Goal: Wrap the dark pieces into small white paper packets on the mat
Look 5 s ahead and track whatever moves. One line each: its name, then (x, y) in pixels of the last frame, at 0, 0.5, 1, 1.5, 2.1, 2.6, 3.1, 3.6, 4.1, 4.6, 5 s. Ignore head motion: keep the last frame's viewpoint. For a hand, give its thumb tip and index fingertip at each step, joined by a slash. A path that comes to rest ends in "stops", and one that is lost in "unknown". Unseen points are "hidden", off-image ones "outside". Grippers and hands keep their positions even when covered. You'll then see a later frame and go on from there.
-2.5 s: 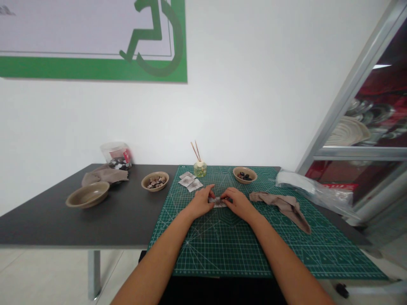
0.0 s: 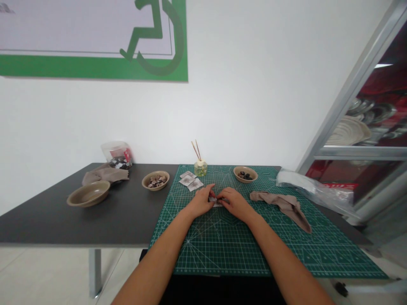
right hand: (222, 201)/(218, 201) (221, 202)/(217, 202) (222, 201)/(218, 201) (222, 200)/(220, 201) (227, 200)/(227, 200) (224, 201)/(223, 201) (223, 201)/(222, 200) (224, 199)/(224, 199) (224, 202)/(224, 201) (222, 202)/(224, 200) (222, 201)/(220, 200)

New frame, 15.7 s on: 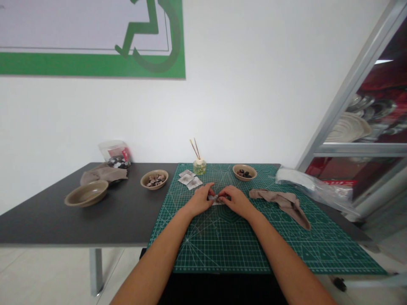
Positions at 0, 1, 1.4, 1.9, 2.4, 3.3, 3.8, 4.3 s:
left hand: (210, 201)/(215, 185) (210, 201)/(216, 185) (210, 201)/(216, 185) (210, 201)/(216, 185) (210, 201)/(216, 185) (212, 202)/(216, 185) (212, 202)/(218, 190) (213, 202)/(218, 199)

